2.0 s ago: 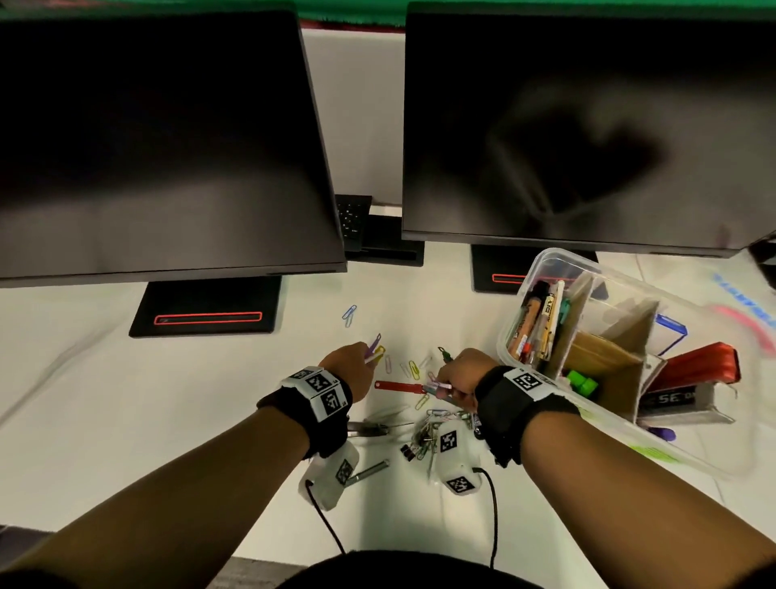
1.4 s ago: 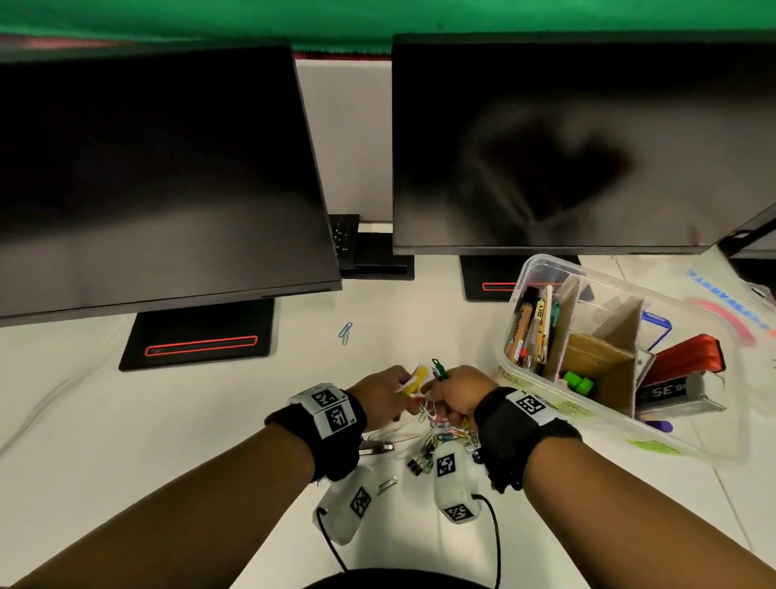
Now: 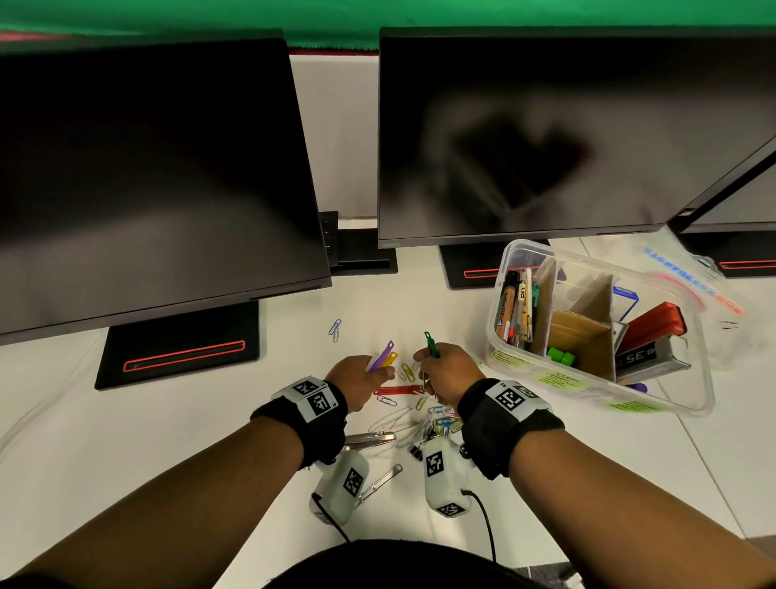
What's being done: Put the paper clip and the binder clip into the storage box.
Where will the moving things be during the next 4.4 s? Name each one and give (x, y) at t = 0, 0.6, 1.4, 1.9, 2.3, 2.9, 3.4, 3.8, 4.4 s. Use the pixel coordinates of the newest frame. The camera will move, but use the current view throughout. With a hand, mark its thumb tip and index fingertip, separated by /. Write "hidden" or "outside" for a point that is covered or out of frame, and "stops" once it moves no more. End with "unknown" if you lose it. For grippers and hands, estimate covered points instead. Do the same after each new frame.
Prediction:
purple and yellow fastener strips: (383, 358) (507, 291) hidden hidden hidden hidden hidden hidden hidden
green fastener strip: (432, 346) (545, 278) hidden hidden hidden hidden hidden hidden hidden
bunch of silver metal fasteners: (370, 438) (370, 438) (370, 438) (370, 438) (370, 438) (381, 431) (385, 406) (379, 403) (366, 391)
flat silver fastener bar: (381, 482) (381, 482) (381, 482) (381, 482) (381, 482) hidden hidden hidden (378, 422)
left hand: (394, 365)/(381, 382) (510, 299)/(514, 315) (592, 265)/(587, 273) (498, 300)/(506, 302) (395, 422)/(382, 396) (376, 446)/(361, 411) (370, 426)/(364, 405) (364, 426)/(363, 407) (356, 413)/(368, 404)
right hand: (423, 359)/(413, 363) (527, 285)/(525, 301) (611, 288)/(602, 283) (557, 287)/(560, 293) (458, 380)/(447, 374) (435, 420)/(438, 406) (446, 390)/(455, 394) (452, 394)/(447, 375) (436, 383)/(431, 375)

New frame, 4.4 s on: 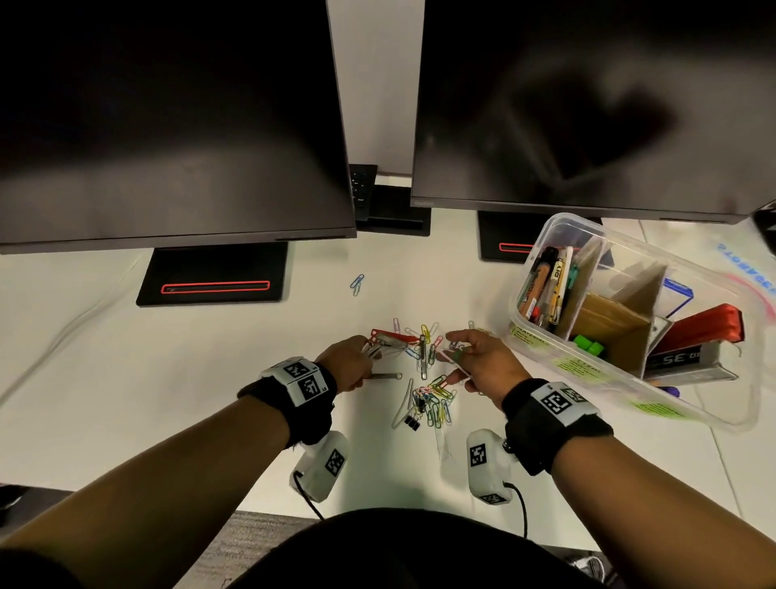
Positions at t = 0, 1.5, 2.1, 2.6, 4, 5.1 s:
bunch of silver metal fasteners: (376, 346) (404, 359) (395, 351) (389, 390) (351, 349) (384, 354)
flat silver fastener bar: (383, 376) (394, 400) (394, 400) (395, 400) (343, 386) hidden
white fastener strip: (456, 361) (435, 378) (434, 373) (487, 360) (390, 343) (413, 359)
left hand: (363, 365)/(376, 359) (416, 386)/(417, 376) (409, 373)/(410, 348) (385, 394)/(392, 380) (382, 354)/(386, 343) (394, 367)/(376, 355)
right hand: (447, 350)/(443, 341) (438, 363)/(442, 366) (449, 363)/(439, 365) (493, 364)/(476, 368) (397, 343)/(408, 337) (408, 367)/(417, 360)

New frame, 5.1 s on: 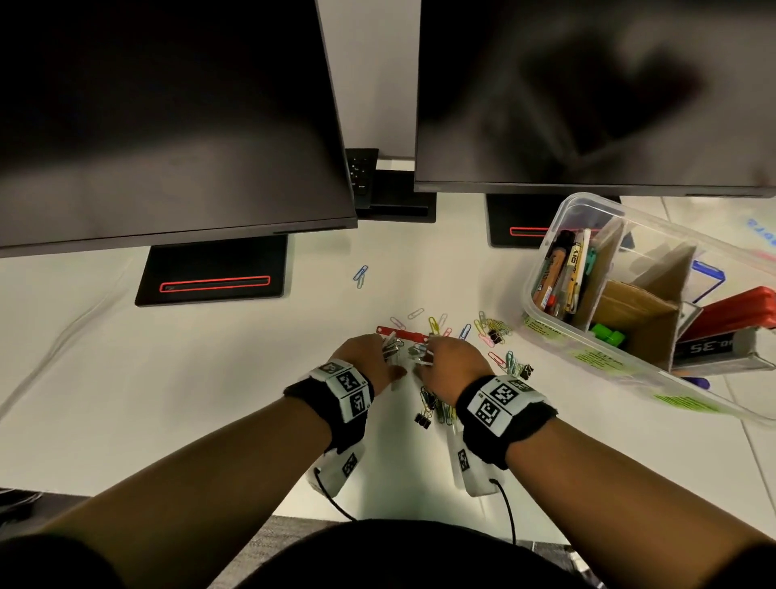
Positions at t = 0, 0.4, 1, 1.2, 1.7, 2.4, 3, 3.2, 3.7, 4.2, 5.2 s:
red fastener strip: (401, 334) (401, 334) (401, 334) (401, 334) (401, 334) (401, 334) (401, 334) (401, 334) (413, 337) (402, 342) (416, 356)
bunch of silver metal fasteners: (390, 349) (390, 353) (461, 284) (533, 266) (647, 236) (651, 268) hidden hidden hidden hidden hidden
white fastener strip: (421, 353) (441, 341) (639, 237) (695, 242) hidden hidden hidden hidden hidden hidden hidden
left hand: (402, 362)/(383, 349) (390, 367)/(374, 359) (469, 301)/(455, 315) (547, 286)/(537, 297) (655, 262)/(661, 272) (657, 260)/(649, 248) (499, 277)/(509, 274) (416, 318)/(423, 313) (387, 353)/(410, 326) (401, 344)/(396, 329) (406, 375)/(423, 367)
right hand: (416, 362)/(426, 354) (440, 339)/(447, 347) (624, 249)/(601, 261) (676, 261)/(662, 270) (672, 261)/(681, 268) (699, 274)/(708, 275) (573, 292)/(555, 294) (486, 326)/(469, 327) (460, 366)/(442, 352) (430, 351)/(444, 346) (486, 354)/(475, 346)

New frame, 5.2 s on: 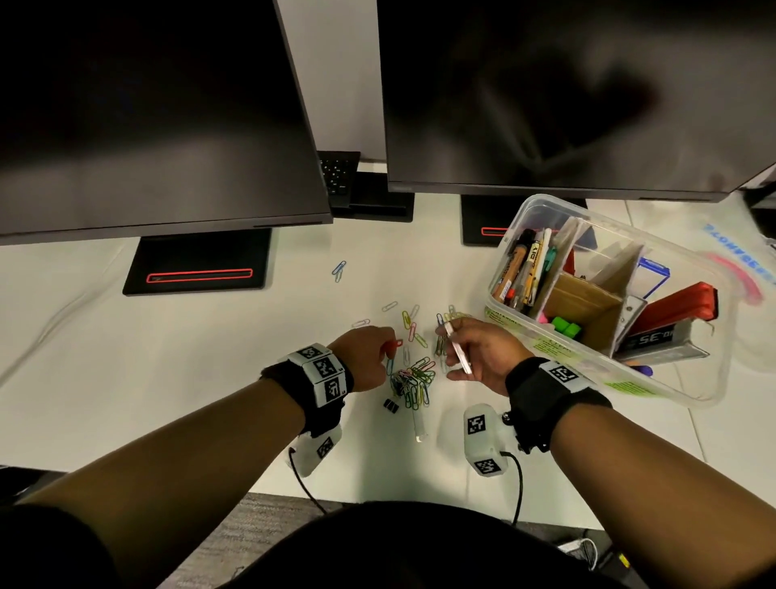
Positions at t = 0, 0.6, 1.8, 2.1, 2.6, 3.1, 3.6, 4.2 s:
red fastener strip: (390, 347) (365, 385) (512, 290) (558, 261) hidden hidden hidden hidden
white fastener strip: (457, 347) hidden (526, 282) (628, 255) hidden hidden hidden hidden
bunch of coloured paper clips: (415, 381) (415, 381) (415, 381) (415, 381) (415, 381) (415, 381) (397, 341) (410, 343)
left hand: (375, 361)/(391, 354) (371, 378)/(388, 359) (478, 289)/(501, 278) (586, 253)/(604, 245) (501, 237)/(512, 230) (353, 312)/(355, 304) (339, 299)/(341, 258) (393, 347)/(396, 316)
right hand: (449, 342)/(437, 333) (445, 402)/(421, 392) (523, 290)/(516, 282) (621, 249)/(607, 248) (549, 234)/(544, 235) (422, 331)/(420, 306) (414, 357)/(406, 333) (435, 373)/(430, 334)

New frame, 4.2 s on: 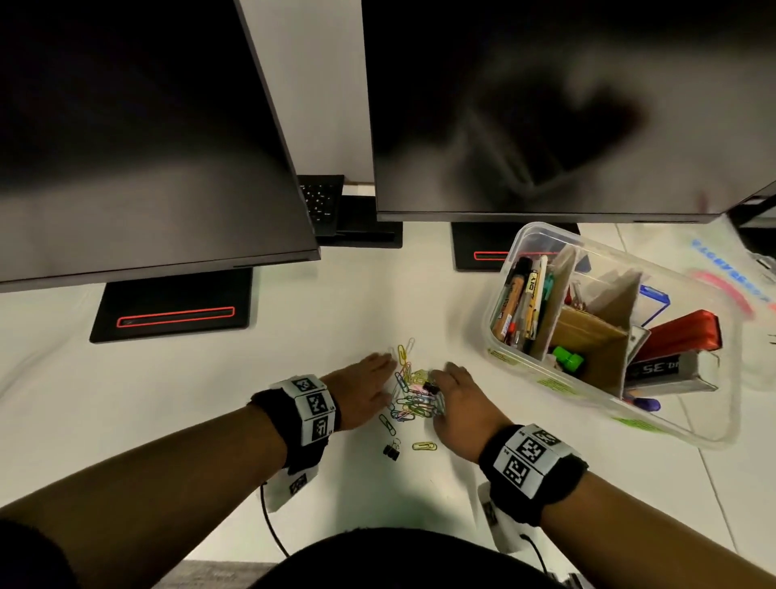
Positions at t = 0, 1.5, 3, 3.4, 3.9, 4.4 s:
bunch of coloured paper clips: (412, 395) (450, 397) (463, 418) (463, 418) (437, 400) (413, 379)
left hand: (391, 388)/(392, 352) (414, 379)/(420, 374) (588, 289)/(603, 275) (446, 359)/(443, 337) (412, 484)/(398, 388) (403, 363)/(392, 328)
right hand: (436, 413)/(429, 370) (507, 345)/(497, 329) (629, 415)/(611, 394) (514, 394)/(495, 387) (456, 436)/(464, 384) (433, 366)/(428, 347)

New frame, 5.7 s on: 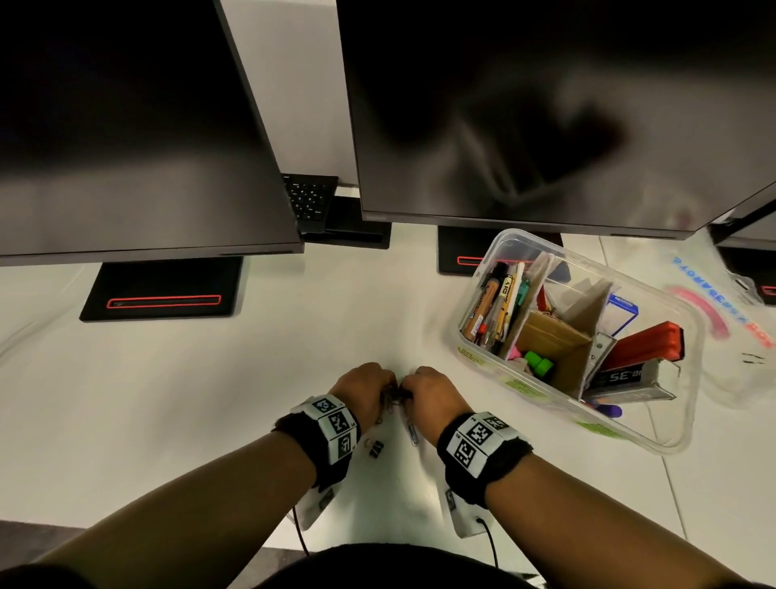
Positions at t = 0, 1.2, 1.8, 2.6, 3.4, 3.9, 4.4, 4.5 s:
bunch of coloured paper clips: (396, 393) (577, 283) hidden hidden hidden hidden hidden hidden
small bunch of paper clips: hidden (404, 413) (404, 413) (390, 403) (396, 400) (409, 363) (558, 285) (580, 280)
black binder clip: (376, 448) (376, 448) (376, 448) (384, 421) (391, 384) (396, 358) (555, 278) (578, 275)
left hand: (388, 394)/(393, 388) (563, 285)/(569, 283) (449, 311)/(455, 303) (387, 433)/(376, 391) (393, 401)/(389, 396) (401, 358)/(404, 353) (553, 285)/(550, 283) (574, 286)/(570, 278)
right hand: (413, 391)/(402, 390) (590, 288)/(576, 279) (498, 315)/(488, 322) (396, 420)/(397, 386) (401, 397)/(400, 396) (412, 356)/(412, 359) (570, 289)/(559, 289) (590, 290)/(583, 285)

